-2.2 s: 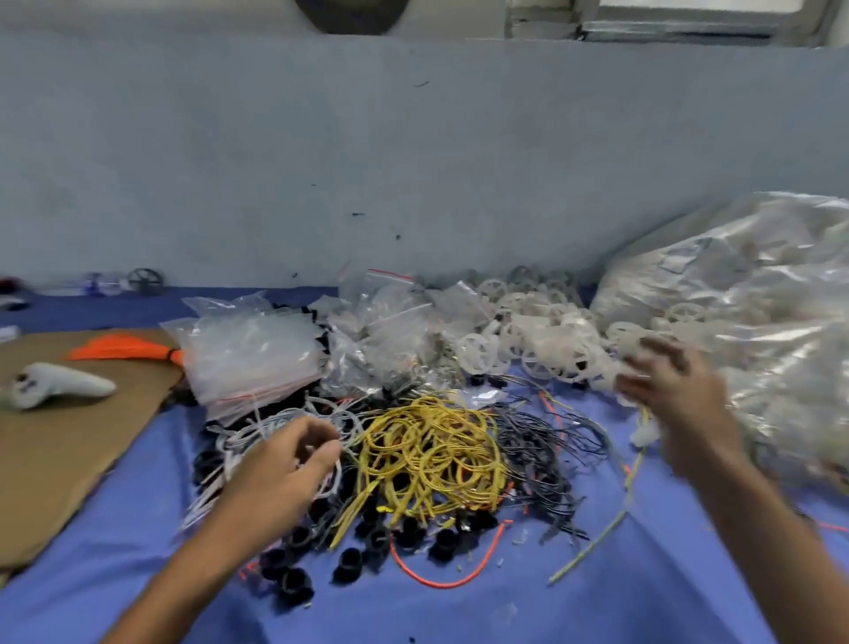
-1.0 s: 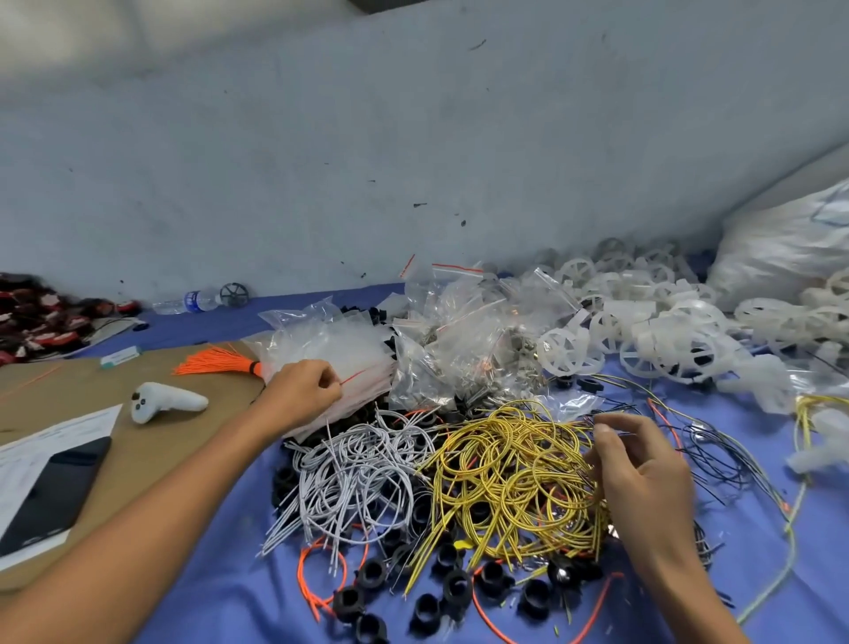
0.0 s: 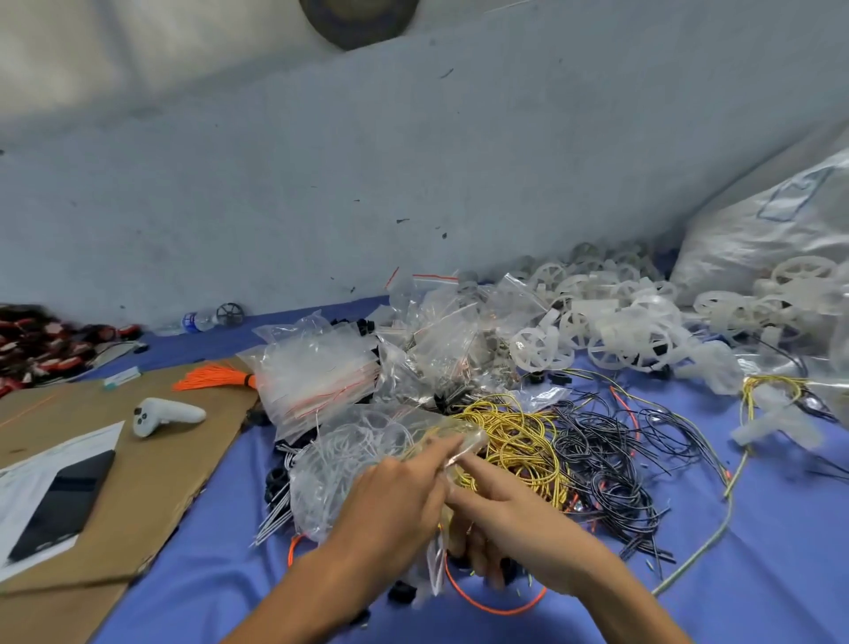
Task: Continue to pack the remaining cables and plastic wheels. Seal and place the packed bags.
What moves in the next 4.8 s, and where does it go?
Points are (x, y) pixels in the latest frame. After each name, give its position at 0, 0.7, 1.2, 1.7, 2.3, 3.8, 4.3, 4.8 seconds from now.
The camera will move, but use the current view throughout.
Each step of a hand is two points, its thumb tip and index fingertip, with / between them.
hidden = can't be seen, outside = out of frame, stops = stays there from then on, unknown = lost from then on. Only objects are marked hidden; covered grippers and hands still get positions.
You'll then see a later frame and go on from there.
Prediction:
clear zip bag with red seal: (358, 471) (344, 489) (348, 487) (324, 496) (328, 491) (321, 486) (325, 487) (317, 498)
coiled yellow cable: hidden hidden hidden (543, 386) (516, 394) (670, 404) stops
coiled yellow cable: hidden hidden hidden hidden hidden (515, 380) (519, 387) (535, 396)
left hand: (444, 464)/(467, 415) (402, 465)/(424, 428) (337, 471)/(362, 438) (378, 510)/(396, 464) (382, 494)/(392, 448) (370, 482)/(379, 438) (424, 502)/(399, 466) (494, 445)/(477, 470)
right hand: (440, 485)/(425, 468) (433, 524)/(407, 525) (504, 476)/(518, 478) (567, 390)/(552, 386) (539, 396)/(517, 397) (551, 379)/(533, 376) (537, 383)/(523, 380) (527, 387)/(524, 392)

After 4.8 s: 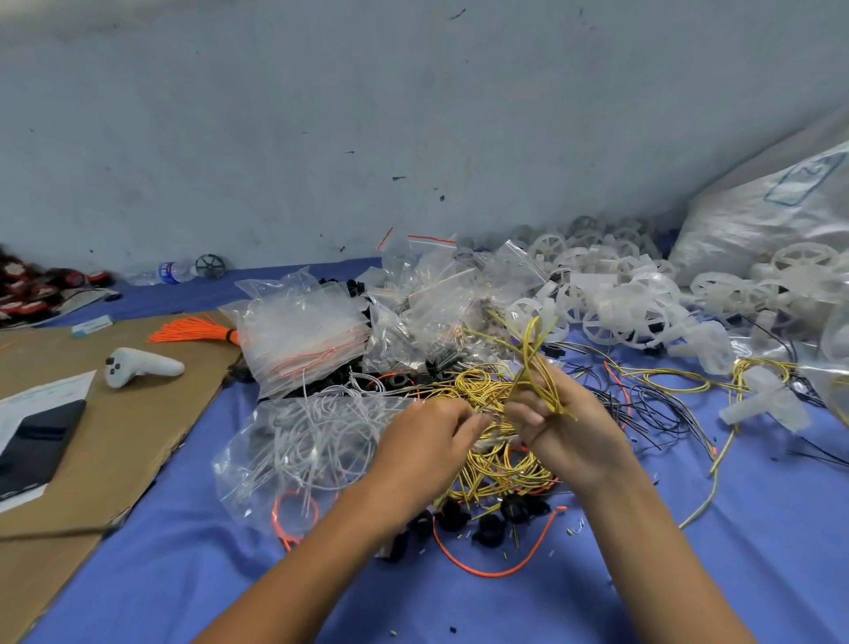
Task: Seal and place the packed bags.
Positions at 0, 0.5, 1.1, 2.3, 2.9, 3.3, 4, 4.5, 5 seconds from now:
clear zip bag with red seal: (305, 458) (291, 464) (277, 456) (344, 426) (349, 448) (327, 458) (313, 459) (325, 456) (341, 456)
coiled yellow cable: (537, 365) (643, 341) (460, 394) hidden hidden (319, 461) (302, 463) (316, 479) hidden
coiled white cable: hidden hidden hidden hidden hidden hidden (425, 407) (419, 394) (331, 444)
left hand: (490, 413)/(472, 437) (445, 397)/(429, 355) (345, 444)/(341, 440) (427, 460)/(438, 415) (468, 493)/(495, 470) (292, 399)/(317, 380) (270, 401)/(293, 378) (293, 406)/(314, 386) (316, 396)/(338, 373)
right hand: (530, 356)/(527, 361) (600, 345)/(598, 340) (487, 382)/(471, 388) (406, 457)/(398, 482) unknown

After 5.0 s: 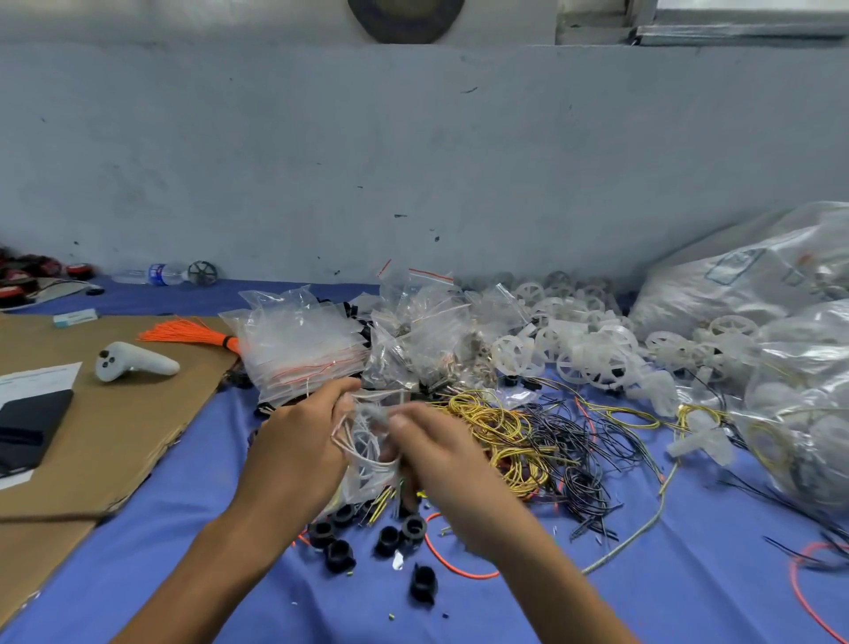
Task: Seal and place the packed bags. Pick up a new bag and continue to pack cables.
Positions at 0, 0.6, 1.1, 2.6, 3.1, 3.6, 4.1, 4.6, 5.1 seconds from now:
clear zip bag with red seal: (365, 451) (366, 444) (305, 419) (341, 446) (330, 483) (321, 468) (326, 460) (331, 450) (333, 450)
coiled yellow cable: hidden hidden (298, 491) (283, 506) (280, 518) (278, 530) (292, 518) (289, 510) (287, 518)
coiled black cable: hidden hidden hidden (540, 344) (348, 467) (333, 479) (319, 492) (313, 487) hidden
black plastic ring: hidden hidden hidden (412, 533) (412, 533) (412, 533) (412, 533) (417, 531) (402, 378)
left hand: (350, 397)/(367, 380) (351, 428)/(371, 394) (265, 343)/(282, 342) (329, 371)/(338, 370) (353, 397)/(364, 401) (316, 380)/(339, 389) (300, 359)/(318, 361) (286, 355)/(296, 342) (318, 425)/(332, 362)
right hand: (391, 417)/(373, 431) (344, 465)/(333, 468) (258, 448)/(323, 451) (570, 328)/(555, 339) (361, 449)/(334, 441) (330, 446)/(323, 446) (393, 503)/(404, 488) (425, 530)/(413, 513) (408, 382)/(396, 388)

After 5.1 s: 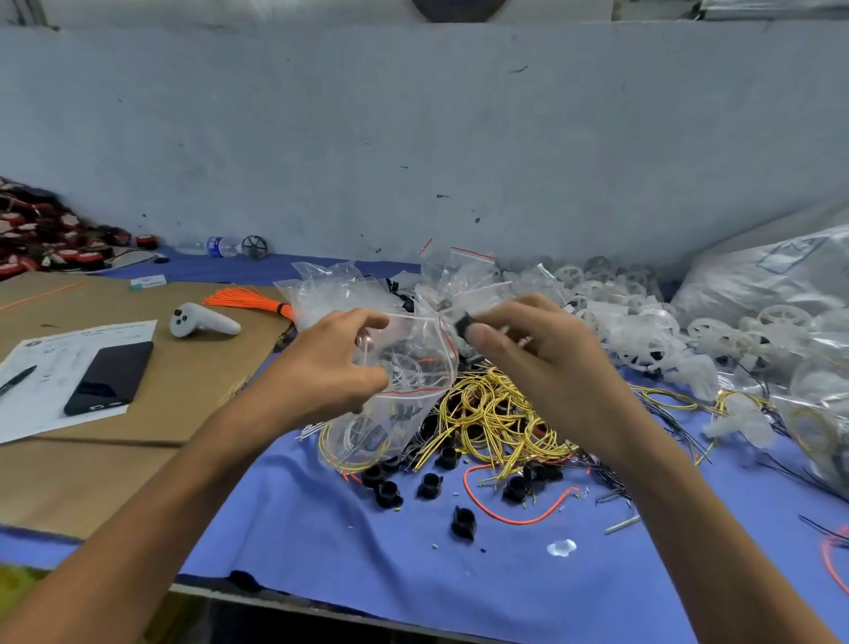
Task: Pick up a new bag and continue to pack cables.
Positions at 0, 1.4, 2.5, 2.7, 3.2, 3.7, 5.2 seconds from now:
clear zip bag with red seal: (391, 396) (382, 360) (386, 394) (384, 397) (371, 372) (352, 337) (390, 371)
coiled yellow cable: (352, 449) (373, 418) (346, 453) (348, 457) (336, 446) (343, 412) (354, 447)
white plastic wheel: hidden (634, 345) (422, 260) (399, 335) (376, 326) (351, 368) (372, 398)
white plastic wheel: hidden hidden (371, 416) (373, 417) (360, 386) (338, 393) (360, 426)
small bag of metal parts: hidden hidden hidden hidden hidden (538, 305) (475, 189)
left hand: (379, 372)/(391, 320) (343, 336)/(371, 283) (393, 364)/(382, 286) (394, 363)/(390, 284) (368, 326)/(365, 262) (321, 278)/(321, 245) (392, 336)/(400, 267)
right hand: (471, 329)/(458, 335) (636, 350)/(645, 339) (439, 271)/(432, 287) (430, 301)/(432, 314) (459, 304)/(452, 306) (538, 317)/(534, 319) (497, 74)/(496, 101)

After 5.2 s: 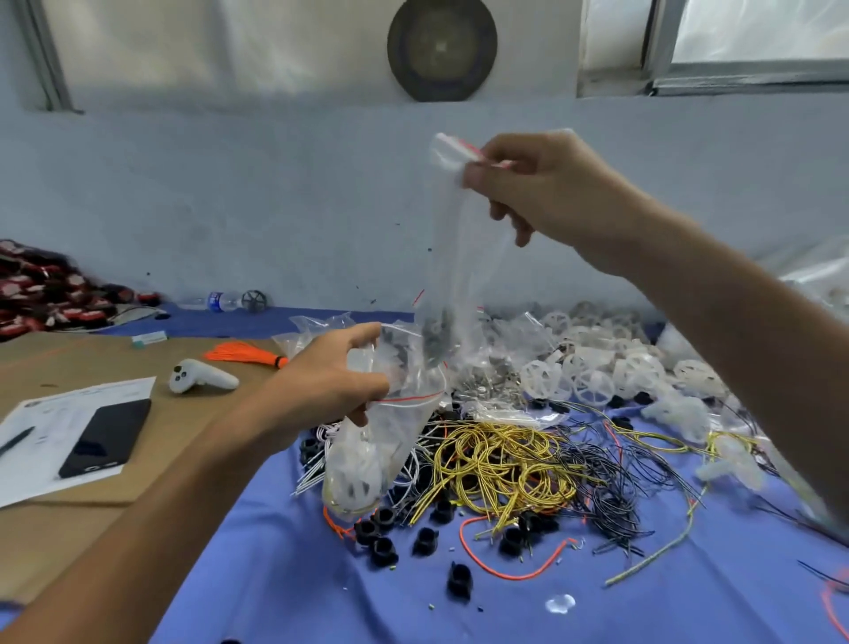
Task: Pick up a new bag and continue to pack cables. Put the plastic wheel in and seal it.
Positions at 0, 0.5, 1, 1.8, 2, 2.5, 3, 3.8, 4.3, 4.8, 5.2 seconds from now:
clear zip bag with red seal: (382, 425) (371, 441) (388, 444) (453, 437) (467, 413) (454, 423) (451, 425) (445, 428) (446, 428) (444, 427) (439, 425)
coiled yellow cable: (348, 502) (343, 517) (382, 512) (434, 506) (452, 477) (452, 487) stops
white plastic wheel: (365, 451) (360, 469) (377, 482) (446, 464) (457, 436) hidden hidden hidden hidden hidden hidden
small bag of metal parts: (454, 259) (392, 379) (400, 437) (432, 440) (439, 440) (457, 442) (453, 445) (447, 442) (446, 444) stops
left hand: (383, 391)/(390, 324) (372, 394)/(404, 346) (383, 383)/(412, 324) (415, 378)/(410, 383) (418, 328)/(418, 333) (413, 333)/(416, 331) (408, 345)/(407, 349) (406, 349)/(404, 352) (415, 353)/(412, 352) (428, 355)/(425, 351) (418, 355)/(417, 356)
right hand: (466, 168)/(467, 188) (390, 302)/(376, 304) (363, 382)/(370, 373) (454, 392)/(458, 384) (471, 358)/(482, 366) (425, 348)/(426, 317) (417, 347)/(417, 346) (422, 347)/(425, 348) (431, 351)/(433, 350) (439, 351)/(441, 351) (472, 346)/(474, 343)

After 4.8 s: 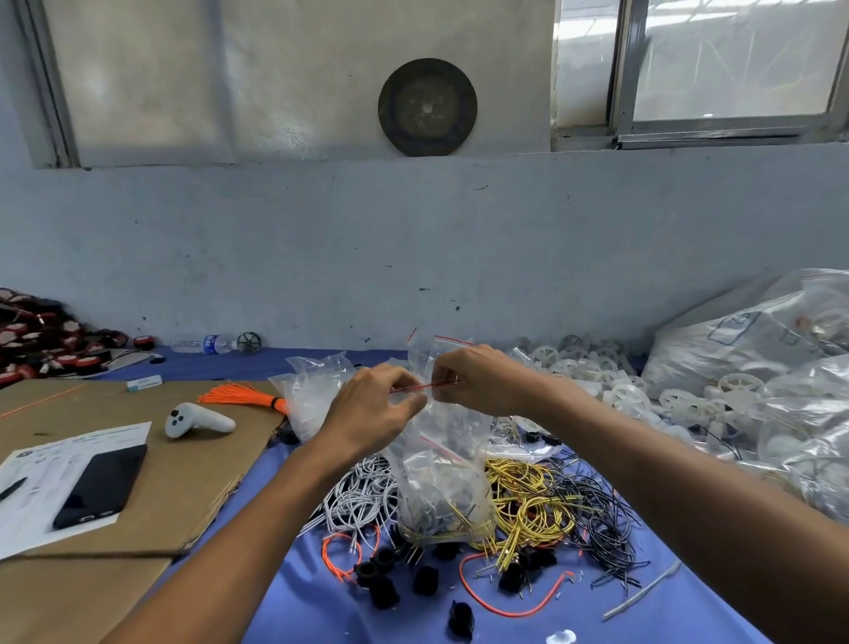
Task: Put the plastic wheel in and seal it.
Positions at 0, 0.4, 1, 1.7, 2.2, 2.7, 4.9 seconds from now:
clear zip bag with red seal: (440, 462) (436, 461) (422, 460) (525, 432) hidden hidden hidden
coiled yellow cable: (447, 524) (445, 523) (452, 524) (540, 519) hidden hidden hidden
small bag of metal parts: (443, 481) (439, 483) (435, 491) (528, 472) hidden hidden hidden
clear zip bag with red seal: hidden hidden hidden hidden hidden (347, 406) (364, 477)
left hand: (423, 393)/(420, 389) (414, 393)/(413, 394) (450, 387)/(446, 387) (349, 381)/(344, 380) unknown
right hand: (434, 389)/(435, 388) (464, 383)/(466, 380) (461, 382)/(463, 386) (584, 346)/(586, 354) unknown

